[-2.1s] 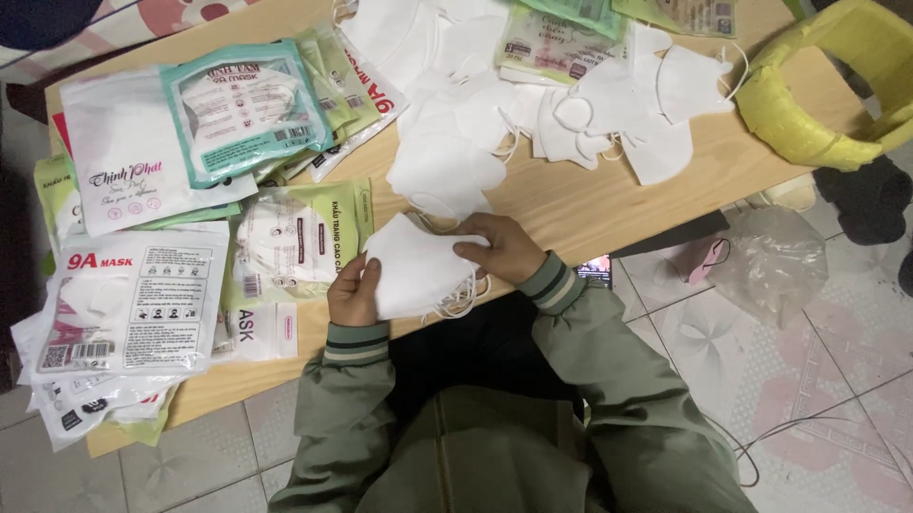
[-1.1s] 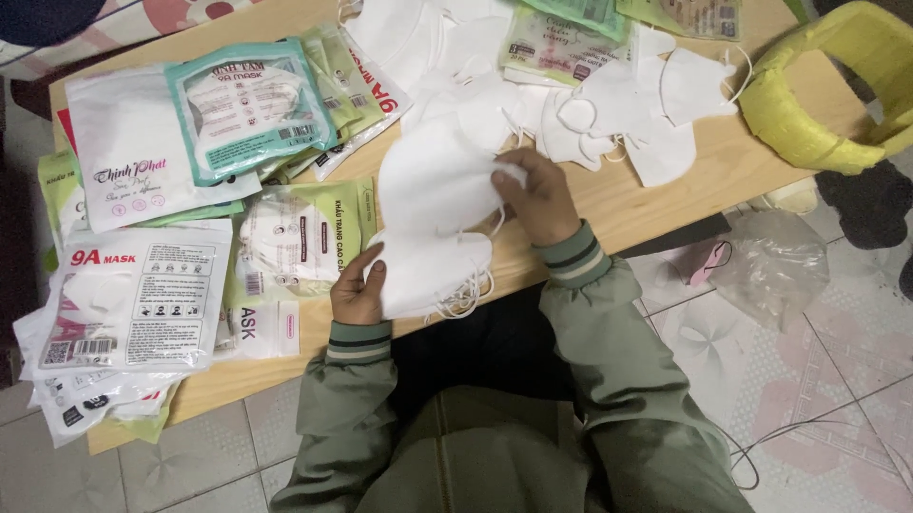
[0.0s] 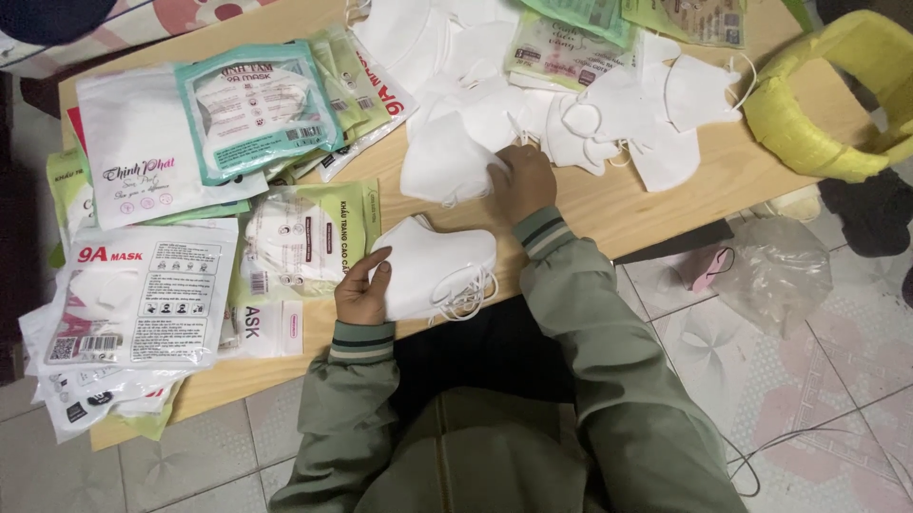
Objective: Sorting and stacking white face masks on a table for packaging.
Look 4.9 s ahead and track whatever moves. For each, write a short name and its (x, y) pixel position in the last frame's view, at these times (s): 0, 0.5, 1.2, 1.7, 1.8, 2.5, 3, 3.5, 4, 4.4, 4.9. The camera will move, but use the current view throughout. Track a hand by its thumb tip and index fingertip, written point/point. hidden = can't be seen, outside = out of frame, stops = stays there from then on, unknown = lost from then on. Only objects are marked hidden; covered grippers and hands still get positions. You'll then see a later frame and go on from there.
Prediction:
stack of white face masks: (434, 268) (434, 278) (435, 280) (431, 281) (431, 287) (435, 260) (441, 240) (434, 206) (448, 188) (437, 248) (430, 261)
white face mask: (447, 160) (440, 196) (434, 247) (476, 199) (457, 210) hidden hidden hidden hidden hidden hidden
white face mask: hidden hidden hidden hidden hidden (450, 159) (475, 109) (448, 169) hidden hidden hidden
left hand: (384, 263)/(381, 249) (370, 257)/(384, 250) (393, 265)/(376, 247) (391, 265)/(389, 254) (383, 261)/(391, 256) (389, 263)/(391, 260) (392, 241)/(395, 238) (405, 181)/(408, 177) (418, 174)/(418, 178) (396, 236)/(401, 235) (422, 259)/(406, 245)
right hand: (494, 166)/(499, 158) (499, 185)/(500, 172) (489, 228)/(485, 219) (548, 191)/(539, 181) (529, 198)/(522, 190) (480, 180)/(501, 153) (531, 129)/(530, 121) (490, 168)/(490, 157) (491, 183)/(488, 170) (454, 254)/(472, 210) (440, 266)/(449, 235)

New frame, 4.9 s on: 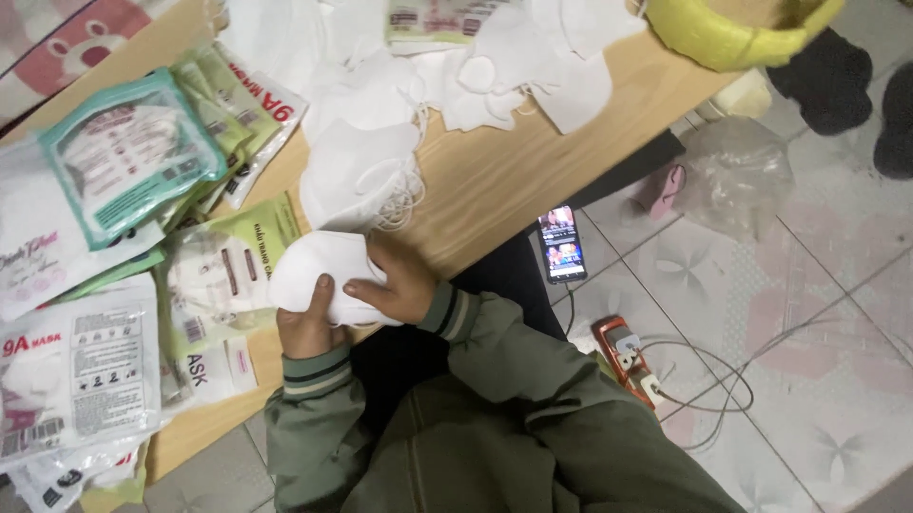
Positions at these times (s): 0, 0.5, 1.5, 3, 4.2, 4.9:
stack of white face masks: (331, 276) (337, 285) (339, 286) (349, 276) stops
left hand: (329, 274)/(312, 262) (317, 282)/(301, 278) (322, 279)/(308, 273) (321, 274)/(258, 265) (299, 277)/(314, 270) (322, 273)/(313, 258)
right hand: (328, 284)/(334, 247) (361, 187)/(356, 133) (353, 146)/(340, 53) (410, 101)/(412, 95) (376, 236)/(378, 217) (398, 149)/(408, 113)

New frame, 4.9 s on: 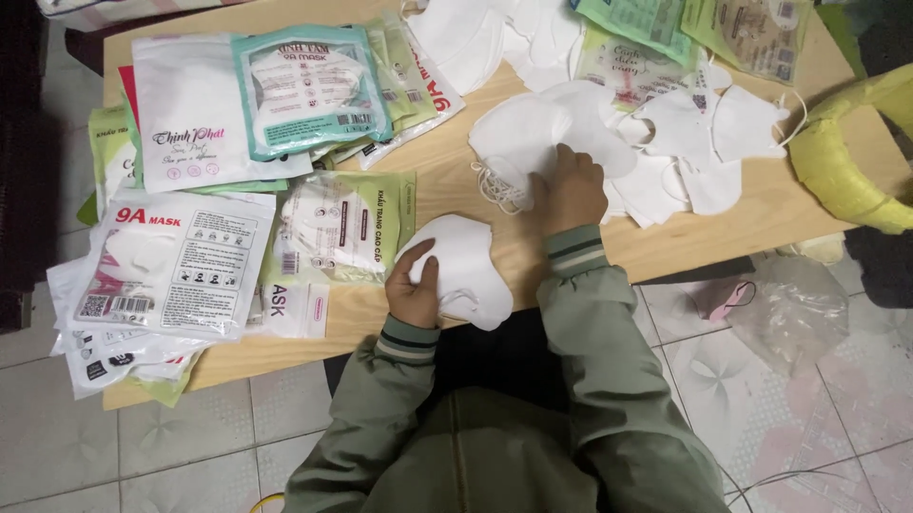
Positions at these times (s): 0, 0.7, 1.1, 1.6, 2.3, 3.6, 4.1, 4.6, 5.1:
white face mask: (516, 143) (496, 190) (460, 256) hidden hidden hidden hidden hidden hidden
white face mask: hidden hidden hidden (511, 144) (454, 249) hidden hidden hidden hidden
white face mask: hidden hidden hidden hidden hidden (512, 146) (478, 234) (472, 249) (486, 244)
left hand: (431, 259)/(430, 242) (418, 252)/(427, 245) (425, 254)/(418, 238) (430, 258)/(426, 236) (394, 251)/(420, 239) (428, 259)/(428, 243) (400, 249)/(427, 239) (420, 249)/(427, 248) (422, 254)/(427, 257)
right hand: (538, 177)/(562, 150) (546, 205)/(552, 195) (500, 262)/(503, 260) (522, 207)/(530, 191) (512, 250)/(506, 247) (541, 198)/(539, 194) (515, 291)/(507, 291) (479, 326)/(473, 327) (524, 238)/(533, 231)

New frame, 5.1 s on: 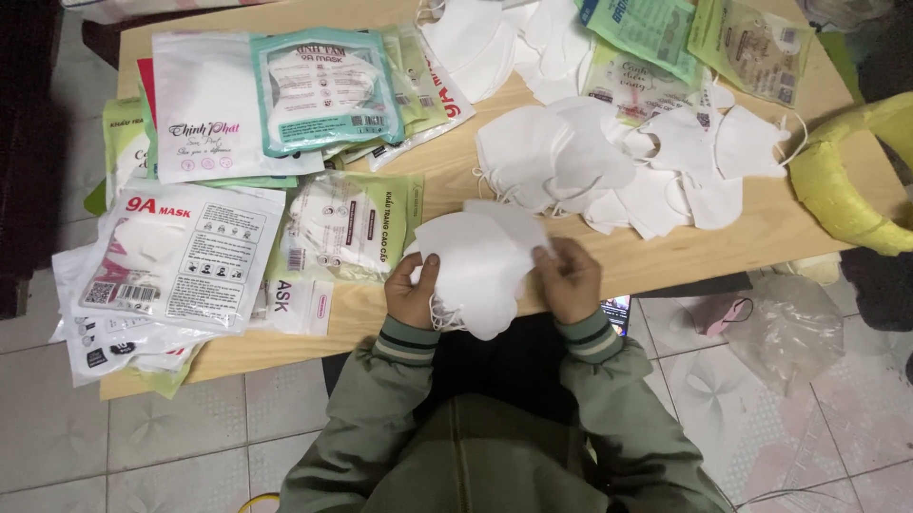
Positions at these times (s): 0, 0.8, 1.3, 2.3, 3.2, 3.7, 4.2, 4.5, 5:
white face mask: (492, 249) (471, 263) hidden hidden hidden hidden hidden hidden hidden
white face mask: hidden hidden hidden (514, 134) (516, 155) (506, 154) (483, 223) (474, 262) hidden
left hand: (429, 257)/(433, 260) (434, 256)/(435, 259) (441, 260)/(408, 230) (439, 261)/(443, 250) (440, 259)/(427, 235) (442, 261)/(440, 244) (408, 253)/(435, 243) (434, 257)/(432, 242) (439, 259)/(437, 242)
right hand: (530, 245)/(539, 238) (513, 248)/(520, 235) (496, 249)/(499, 239) (550, 161)/(553, 155) (539, 152)/(548, 133) (542, 141)/(547, 132) (520, 195)/(525, 192) (504, 230)/(507, 222) (533, 155)/(549, 130)

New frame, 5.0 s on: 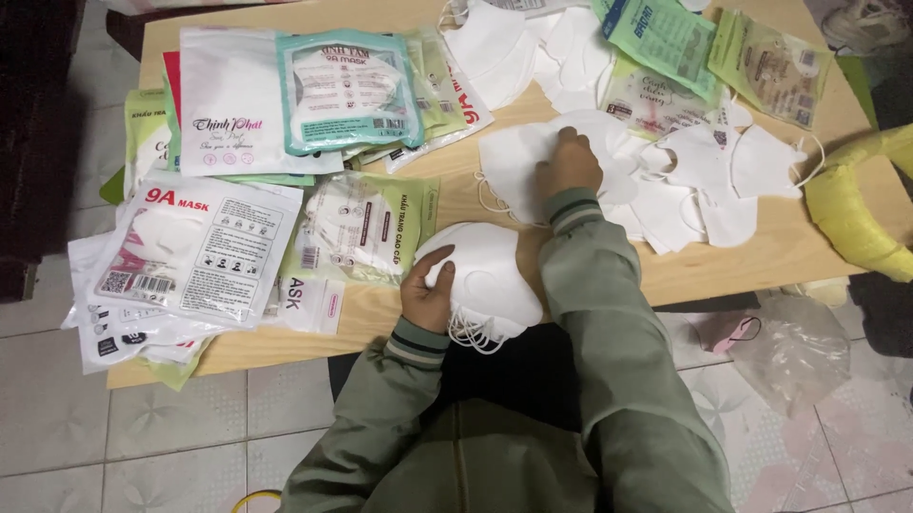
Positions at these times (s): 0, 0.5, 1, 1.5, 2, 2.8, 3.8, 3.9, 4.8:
stack of white face masks: (481, 278) (479, 277) (477, 278) (478, 278) (477, 280) (477, 277) (480, 278) (480, 278) (479, 260)
white face mask: hidden hidden (523, 161) (518, 162) (544, 155) (481, 269) hidden hidden hidden
left hand: (449, 263)/(448, 246) (443, 259)/(448, 249) (439, 261)/(436, 245) (443, 263)/(440, 241) (441, 263)/(446, 250) (424, 254)/(443, 253) (445, 262)/(448, 247) (446, 262)/(449, 248) (447, 233)/(448, 232)
right hand: (547, 165)/(564, 141) (540, 158)/(544, 147) (523, 221)/(526, 207) (545, 167)/(566, 144) (576, 143)/(580, 130) (525, 238)/(526, 229) (581, 182)/(610, 158) (590, 178)/(602, 165) (529, 232)/(537, 229)

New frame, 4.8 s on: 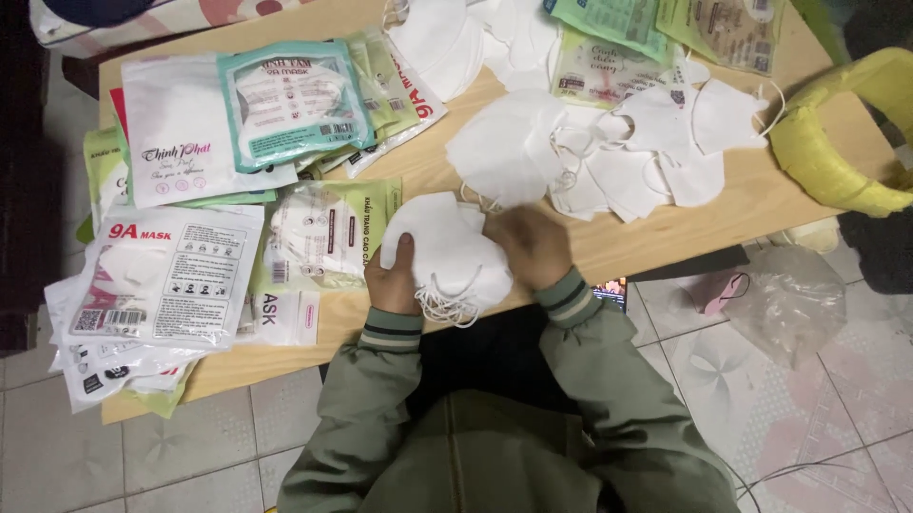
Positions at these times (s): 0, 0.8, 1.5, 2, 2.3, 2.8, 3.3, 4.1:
stack of white face masks: (447, 254) (440, 213) (447, 176) stops
small bunch of white face masks: (502, 145) (496, 135) (441, 199) (442, 251) (443, 255) (443, 256) (444, 265) (450, 267)
left hand: (408, 231)/(411, 230) (420, 185)/(413, 184) (401, 191)/(411, 183) (411, 245)/(411, 241) (405, 251)/(409, 249) (379, 252)/(384, 234) (390, 248)/(408, 250) (384, 248)/(392, 261)
right hand: (491, 219)/(500, 216) (543, 157)/(548, 156) (478, 212)/(483, 199) (471, 249)/(492, 215) (482, 249)/(499, 215) (485, 244)/(486, 221) (483, 242)/(477, 225) (510, 223)/(509, 217)

